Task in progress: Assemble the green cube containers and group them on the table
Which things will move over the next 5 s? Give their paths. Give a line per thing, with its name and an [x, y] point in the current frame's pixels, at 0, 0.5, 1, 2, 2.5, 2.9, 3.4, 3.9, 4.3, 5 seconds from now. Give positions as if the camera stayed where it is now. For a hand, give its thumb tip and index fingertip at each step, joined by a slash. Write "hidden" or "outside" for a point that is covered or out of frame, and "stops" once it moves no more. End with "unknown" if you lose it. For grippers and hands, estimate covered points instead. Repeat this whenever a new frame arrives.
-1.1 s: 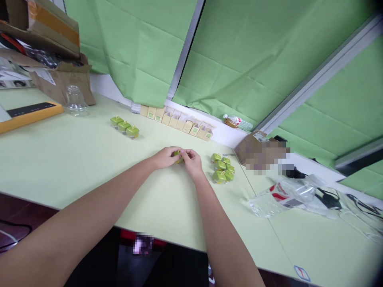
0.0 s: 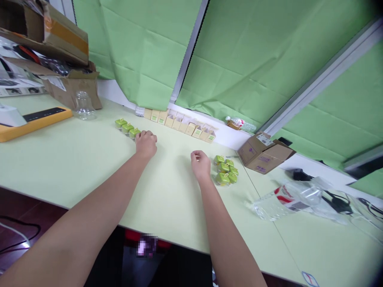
green cube lid: [223, 178] [204, 170] [188, 163] [182, 157] stops
clear cube base: [223, 183] [203, 175] [187, 169] [181, 163] stops
green-lidded cube container: [121, 124] [114, 119] stops
green-lidded cube container: [127, 128] [121, 124] [121, 124] [120, 127] [119, 128] [110, 136] [122, 133] [127, 133] [123, 132] [116, 130]
green-lidded cube container: [134, 133] [126, 128] [127, 128] [127, 128] [127, 128] [127, 128] [127, 128] [129, 127] [129, 127] [121, 123]
left hand: [153, 145]/[157, 144] [145, 141]/[151, 137] [182, 157]/[184, 149] [148, 109]/[149, 107] [122, 121]/[120, 123] [117, 129]/[114, 131] [129, 132]/[122, 127] [137, 138]/[130, 125] [138, 136]/[134, 130] [158, 138]/[156, 121]
right hand: [194, 153]/[193, 153] [218, 161]/[215, 159] [192, 157]/[192, 155] [184, 153]/[183, 156] stops

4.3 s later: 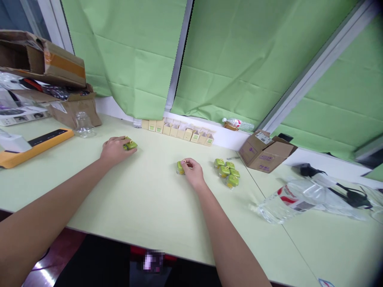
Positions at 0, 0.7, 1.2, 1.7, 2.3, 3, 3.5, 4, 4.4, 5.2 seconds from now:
green cube lid: [132, 145] [128, 143] [124, 141] stops
clear cube base: [180, 171] [178, 173] [175, 166] [170, 162] [163, 158] stops
green-lidded cube container: [121, 147] [113, 146] stops
green-lidded cube container: [127, 140] [118, 138] stops
left hand: [136, 148]/[132, 142] [154, 149]/[151, 132] [182, 171]/[183, 158] [176, 163]/[182, 154] [179, 169]/[189, 159] [181, 166]/[191, 159] [185, 170]/[190, 164] [185, 168]/[185, 159] [184, 167]/[183, 158] [182, 166]/[188, 155]
right hand: [182, 161]/[182, 164] [181, 162]/[180, 163] [188, 156]/[187, 157] [182, 161]/[184, 161] [181, 161]/[180, 162] [181, 162]/[180, 162] [184, 163]/[184, 166] [189, 160]/[190, 163] [186, 165]/[189, 167] [181, 162]/[181, 162]

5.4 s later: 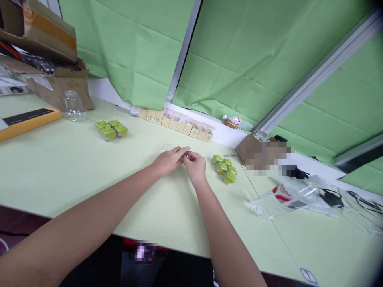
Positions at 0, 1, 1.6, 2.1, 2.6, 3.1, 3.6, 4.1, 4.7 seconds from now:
left hand: [180, 160]/[189, 151] [180, 160]/[189, 151] [180, 160]/[190, 151] [182, 157]/[184, 147] [182, 158]/[187, 148] [180, 161]/[188, 151] [180, 162]/[189, 155] [180, 162]/[188, 150] [180, 153]/[180, 155]
right hand: [183, 155]/[182, 154] [183, 156]/[181, 155] [183, 156]/[183, 155] [194, 153]/[194, 151] [184, 154]/[184, 153] [183, 157]/[180, 157] [183, 158]/[180, 161] [185, 155]/[182, 154] [188, 150]/[189, 147]

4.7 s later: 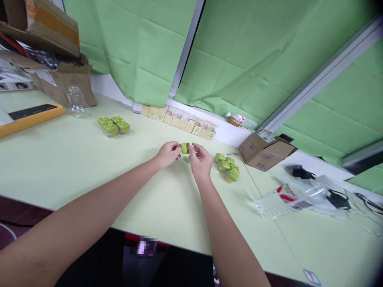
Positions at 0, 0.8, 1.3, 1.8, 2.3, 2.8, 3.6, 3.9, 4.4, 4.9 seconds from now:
green cube lid: [186, 148] [189, 149] [181, 143] [179, 142] [180, 144] stops
small white insert: [187, 159] hidden hidden [192, 149] [188, 146] [185, 147] [185, 148] [184, 149] [183, 146] [185, 146]
left hand: [182, 150]/[182, 152] [187, 147]/[190, 149] [181, 140]/[181, 145] [178, 139]/[179, 143] [179, 140]/[180, 142] [178, 140]/[180, 142] [179, 143]/[181, 147] [179, 144]/[180, 149] [181, 142]/[181, 146] [183, 144]/[183, 146]
right hand: [190, 147]/[191, 144] [188, 148]/[190, 145] [186, 157]/[185, 153] [190, 149]/[192, 144] [191, 148]/[191, 142] [186, 149]/[188, 143] [183, 153]/[185, 145] [182, 154]/[184, 145] [182, 153]/[184, 141] [187, 147]/[183, 143]

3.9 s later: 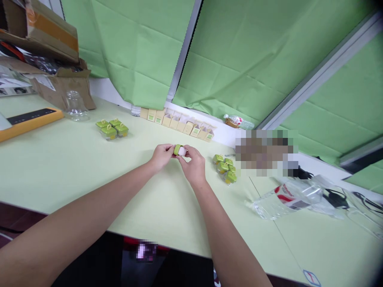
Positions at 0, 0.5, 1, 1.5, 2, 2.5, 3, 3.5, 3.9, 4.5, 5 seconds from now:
green cube lid: [177, 150] [178, 149] [180, 148] [178, 147] [182, 159] [186, 158] [180, 157] [178, 158] [178, 159] hidden hidden
clear cube base: hidden hidden hidden hidden hidden [171, 152] [180, 164] [178, 164] hidden hidden hidden
small white insert: [182, 151] [182, 148] [183, 148] [182, 147] [183, 162] hidden hidden hidden hidden hidden hidden
left hand: [178, 146]/[178, 151] [179, 145]/[179, 149] [181, 146]/[182, 148] [181, 146]/[182, 147] [182, 152]/[181, 157] [174, 157]/[175, 146] [181, 169]/[182, 159] [182, 166]/[180, 158] [183, 164]/[184, 162] [140, 137]/[140, 132] [135, 136]/[133, 130]
right hand: [180, 156]/[182, 148] [180, 155]/[183, 143] [185, 149]/[181, 145] [186, 149]/[184, 150] [180, 155]/[180, 153] [185, 153]/[186, 154] [183, 153]/[181, 152] [181, 155]/[179, 156] [179, 156]/[178, 156] [191, 154]/[188, 155] [192, 155]/[190, 156]

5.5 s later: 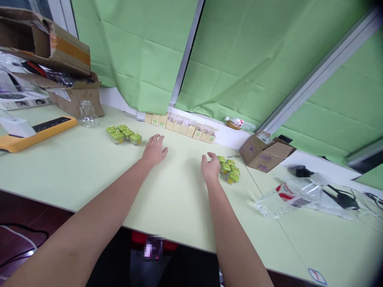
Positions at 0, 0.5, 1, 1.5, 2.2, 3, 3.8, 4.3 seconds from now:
green cube lid: [226, 167] [216, 165] [207, 164] [198, 162] [180, 160] [192, 162] [185, 159] [181, 159]
clear cube base: [224, 171] [215, 170] [206, 169] [197, 168] [180, 166] hidden [170, 152] [170, 152]
left hand: [165, 148]/[165, 138] [158, 146]/[151, 140] [170, 156]/[172, 152] [179, 163]/[181, 153] [187, 170]/[185, 163] [182, 162]/[189, 151] [186, 167]/[192, 155] [183, 166]/[192, 156]
right hand: [204, 156]/[207, 153] [212, 158]/[219, 155] [218, 162]/[222, 156] [200, 158]/[199, 157] [184, 156]/[184, 158] [193, 157]/[192, 157] [183, 156]/[181, 159] [181, 157]/[181, 159]

